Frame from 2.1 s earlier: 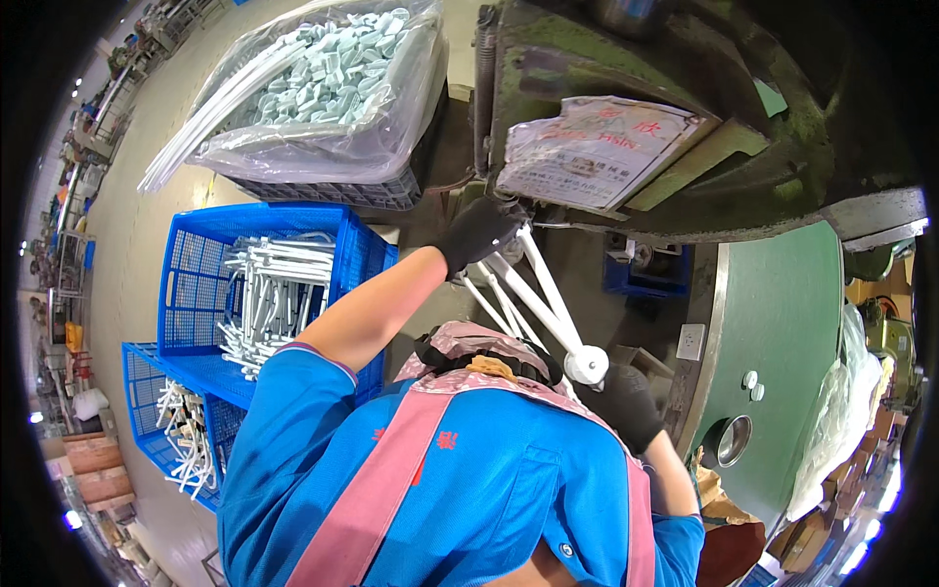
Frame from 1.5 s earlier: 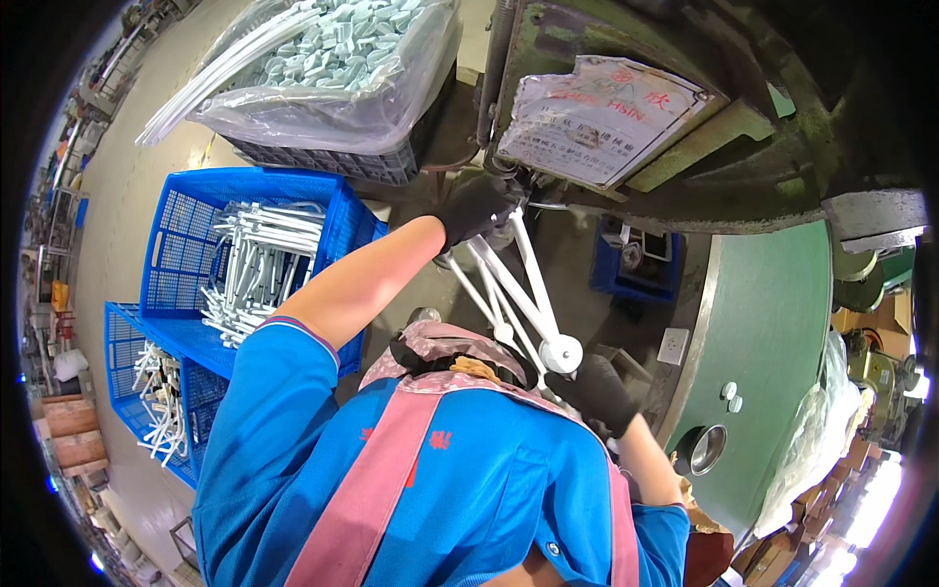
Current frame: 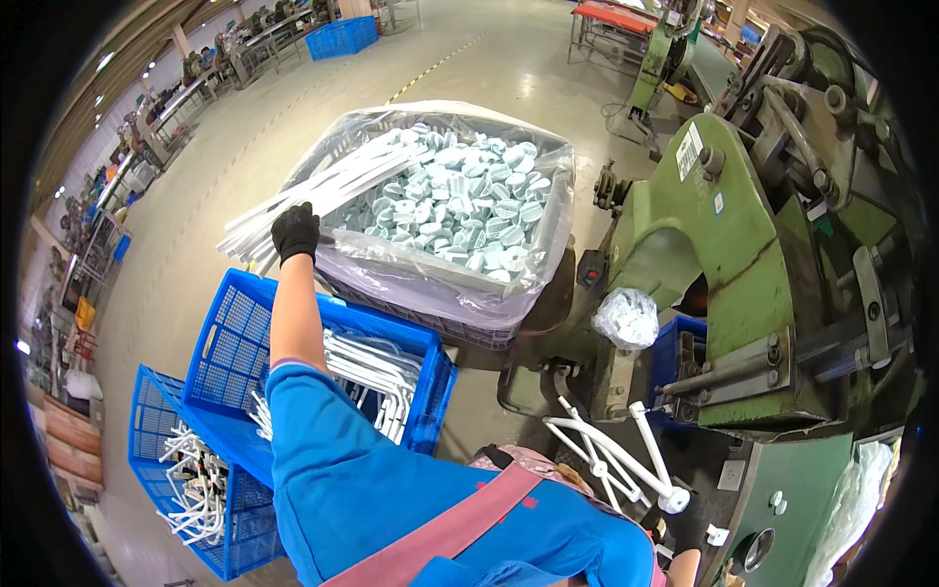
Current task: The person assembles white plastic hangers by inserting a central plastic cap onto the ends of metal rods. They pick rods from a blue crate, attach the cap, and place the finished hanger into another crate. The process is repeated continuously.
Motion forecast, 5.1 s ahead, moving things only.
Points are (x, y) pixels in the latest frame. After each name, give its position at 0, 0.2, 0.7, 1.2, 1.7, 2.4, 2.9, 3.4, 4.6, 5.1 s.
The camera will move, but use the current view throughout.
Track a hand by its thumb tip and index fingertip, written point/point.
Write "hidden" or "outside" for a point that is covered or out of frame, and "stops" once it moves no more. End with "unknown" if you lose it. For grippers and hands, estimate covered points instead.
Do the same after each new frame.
white folding tube frame assembly: (646, 477) (648, 480) (676, 493) (676, 499) (680, 511) (666, 490) (649, 475) (647, 476) (659, 490) (654, 501)
straight white tube: hidden (332, 146) (468, 443) (667, 510) (691, 510) (698, 445) (664, 461) (640, 456) (695, 453) (691, 471)
left hand: (316, 218)/(306, 210) (312, 224)/(302, 216) (497, 441)/(506, 432) (649, 493)/(660, 476) (631, 481)/(643, 461) (600, 430)/(609, 414) (548, 462)/(556, 443) (515, 441)/(531, 424) (621, 410)/(634, 394) (601, 391)/(607, 380)
right hand: (662, 502)/(672, 494) (661, 504)/(675, 487) (669, 511)/(710, 468) (685, 549)/(701, 528) (700, 538)/(710, 523) (729, 522)/(740, 518) (733, 482)/(731, 471) (735, 478)/(732, 468) (671, 447)/(677, 426) (670, 450)/(672, 431)

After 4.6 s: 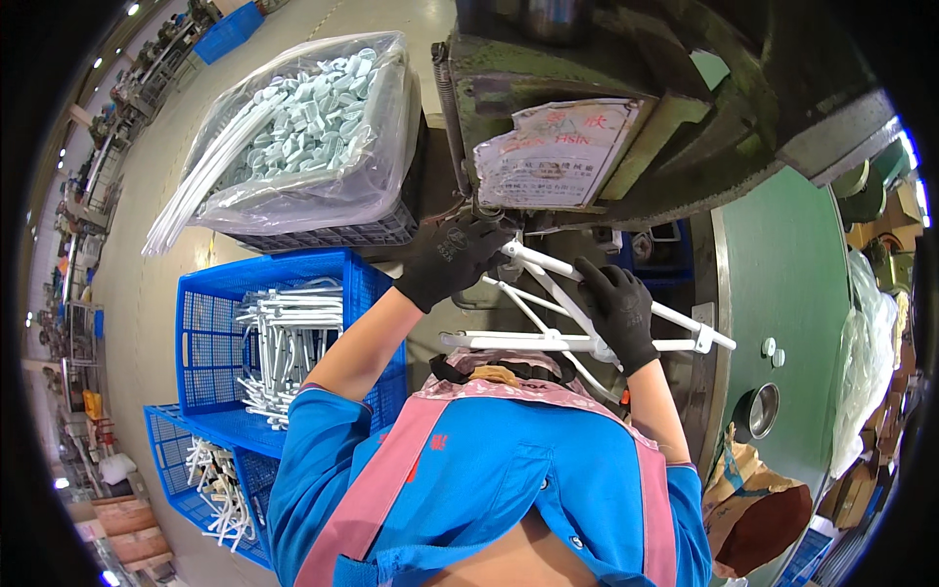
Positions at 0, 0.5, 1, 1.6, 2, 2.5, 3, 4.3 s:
white folding tube frame assembly: (584, 342) (590, 359) (579, 363) (589, 351) (590, 353) (587, 352) (529, 399) outside
straight white tube: (616, 291) (627, 315) (608, 317) (594, 324) (595, 325) (582, 319) (526, 406) outside
left hand: (504, 257)/(511, 235) (493, 247)/(498, 234) (499, 255)/(506, 236) (485, 249)/(496, 233) (485, 248)/(496, 230) (473, 248)/(482, 207) (473, 469)/(460, 438) outside
right hand: (586, 289)/(581, 261) (584, 291)/(577, 268) (564, 377)/(601, 306) (602, 365)/(613, 325) (598, 367)/(613, 326) (588, 372)/(606, 329) (554, 406)/(521, 395) outside

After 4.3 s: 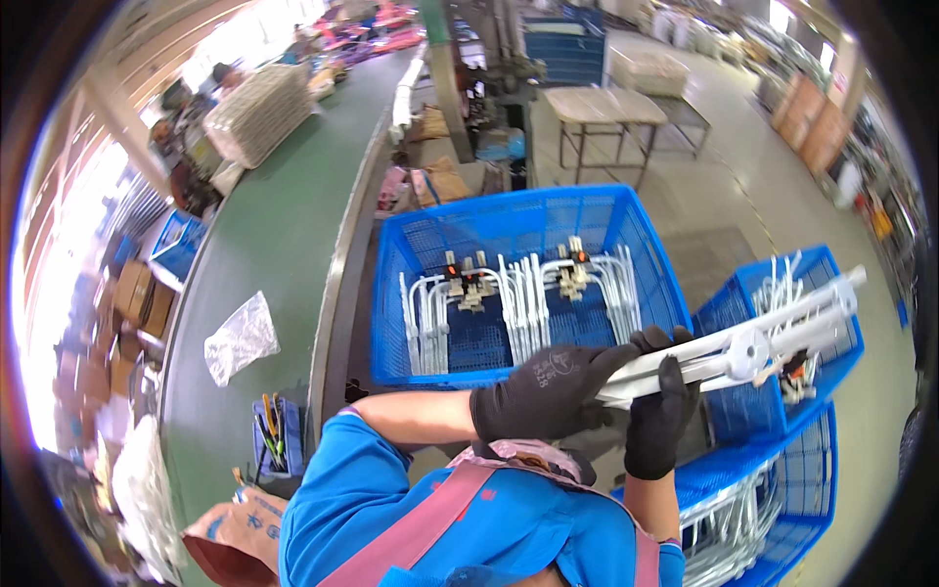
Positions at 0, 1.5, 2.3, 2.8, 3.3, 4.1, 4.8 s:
white folding tube frame assembly: (726, 364) (468, 324) (469, 315) (469, 315) (469, 315) hidden hidden
straight white tube: (734, 338) (524, 282) hidden hidden hidden hidden hidden
left hand: (604, 418)/(634, 350) (397, 378)/(392, 386) (410, 360)/(388, 358) (487, 381)/(482, 382) (613, 407)/(606, 406) (786, 389)/(788, 382) (820, 350)/(815, 349)
right hand: (668, 364)/(676, 328) (534, 321)/(539, 323) (549, 339)/(566, 322) (593, 469)/(602, 465) (620, 534)/(623, 535) (668, 499)/(665, 502) (698, 472)/(689, 475)

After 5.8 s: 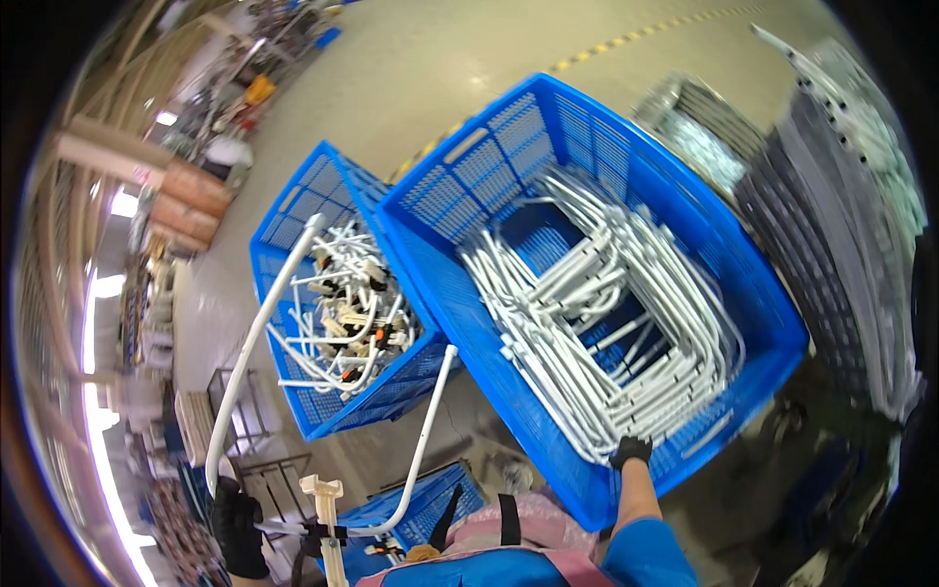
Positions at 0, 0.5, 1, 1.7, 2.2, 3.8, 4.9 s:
white U-shaped tube with black and orange clip: (301, 455) (306, 512) (306, 522) outside hidden (833, 534) (825, 575)
white U-shaped tube with square end brackets: (668, 433) (683, 409) (666, 520) outside outside (818, 544) (809, 584)
left hand: (227, 488)/(230, 483) (288, 551)/(293, 560) (320, 565)/(321, 561) outside outside (902, 260)/(901, 240) unknown
right hand: (611, 456)/(623, 442) (591, 441)/(609, 438) (730, 580)/(738, 579) unknown

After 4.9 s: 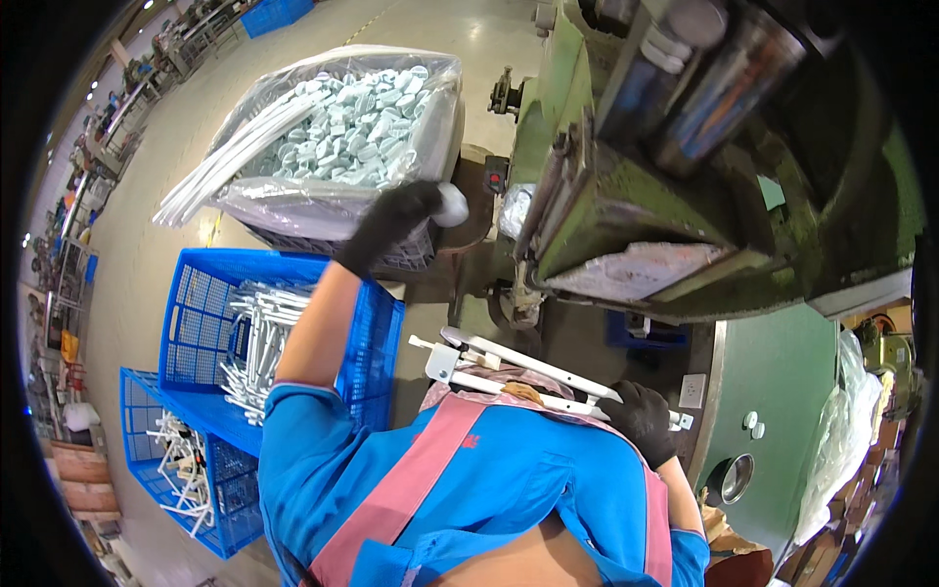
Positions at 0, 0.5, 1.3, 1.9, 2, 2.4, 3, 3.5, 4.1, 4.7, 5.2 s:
white U-shaped tube with black and orange clip: (550, 373) (565, 395) (544, 354) (522, 294) (527, 299) (534, 302) (519, 299) (524, 299) (526, 299) (523, 299) (519, 295)
white U-shaped tube with square end brackets: (528, 396) (536, 421) (516, 386) (511, 326) (512, 330) (538, 387) (534, 295) (539, 293) (542, 294) (537, 290) (530, 288)
round white plastic cap: (449, 204) (538, 298) (533, 307) stops
round white plastic cap: hidden hidden hidden hidden hidden hidden hidden hidden hidden (455, 346) (508, 437)
left hand: (436, 210)/(437, 202) (531, 304)/(533, 282) (463, 320)/(459, 291) (435, 270)/(434, 265) (435, 277)/(434, 270) (432, 284)/(434, 282) (424, 285)/(427, 280) (425, 284)/(427, 278) (424, 284)/(427, 277) (461, 335)/(465, 328) (514, 456)/(530, 421)
right hand: (607, 415)/(602, 405) (619, 429)/(613, 417) (601, 378)/(603, 373) (585, 340)/(574, 321) (581, 340)/(569, 323) (608, 374)/(603, 365) (571, 320)/(570, 304) (575, 320)/(576, 305) (577, 354)/(579, 310) (565, 364)/(568, 327) (565, 357)/(563, 317)

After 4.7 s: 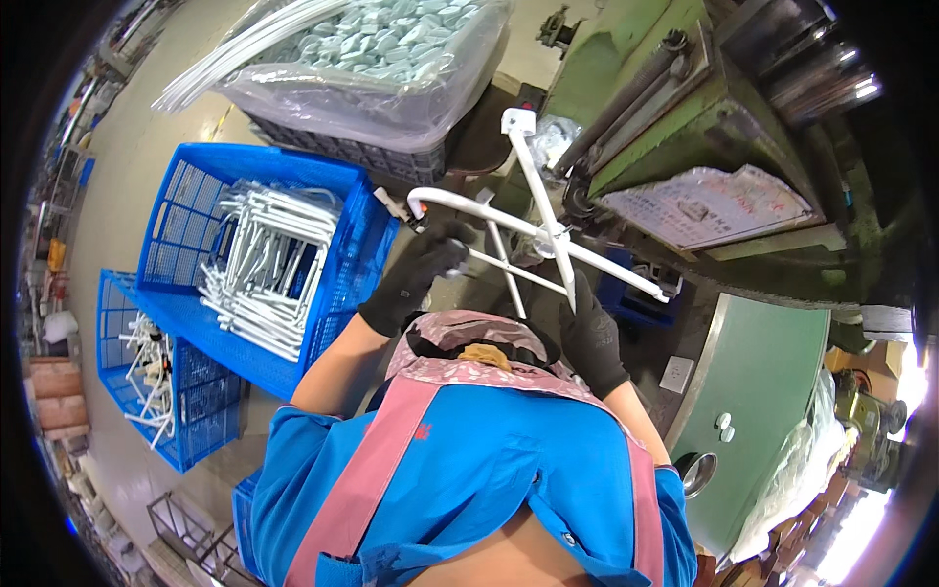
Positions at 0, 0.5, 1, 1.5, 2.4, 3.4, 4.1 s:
white U-shaped tube with black and orange clip: (536, 233) (533, 228) (533, 231) (545, 237) (547, 239) (489, 269) (445, 272)
white U-shaped tube with square end brackets: (552, 227) (546, 224) (545, 235) (553, 246) (557, 239) (468, 277) (426, 287)
round white plastic cap: (456, 266) (493, 377) (488, 310) (553, 239) (557, 241) (454, 268) (409, 285)
left hand: (467, 254)/(471, 248) (496, 398)/(520, 363) (482, 340)/(503, 299) (550, 252)/(564, 220) (527, 244)/(543, 189) (424, 282)/(419, 250) (389, 306)/(373, 273)
right hand: (564, 312)/(576, 274) (566, 304)/(573, 261) (551, 302)/(568, 265) (561, 302)/(571, 268) (588, 314)/(600, 306) (633, 272)/(618, 282) (566, 241)/(567, 221)

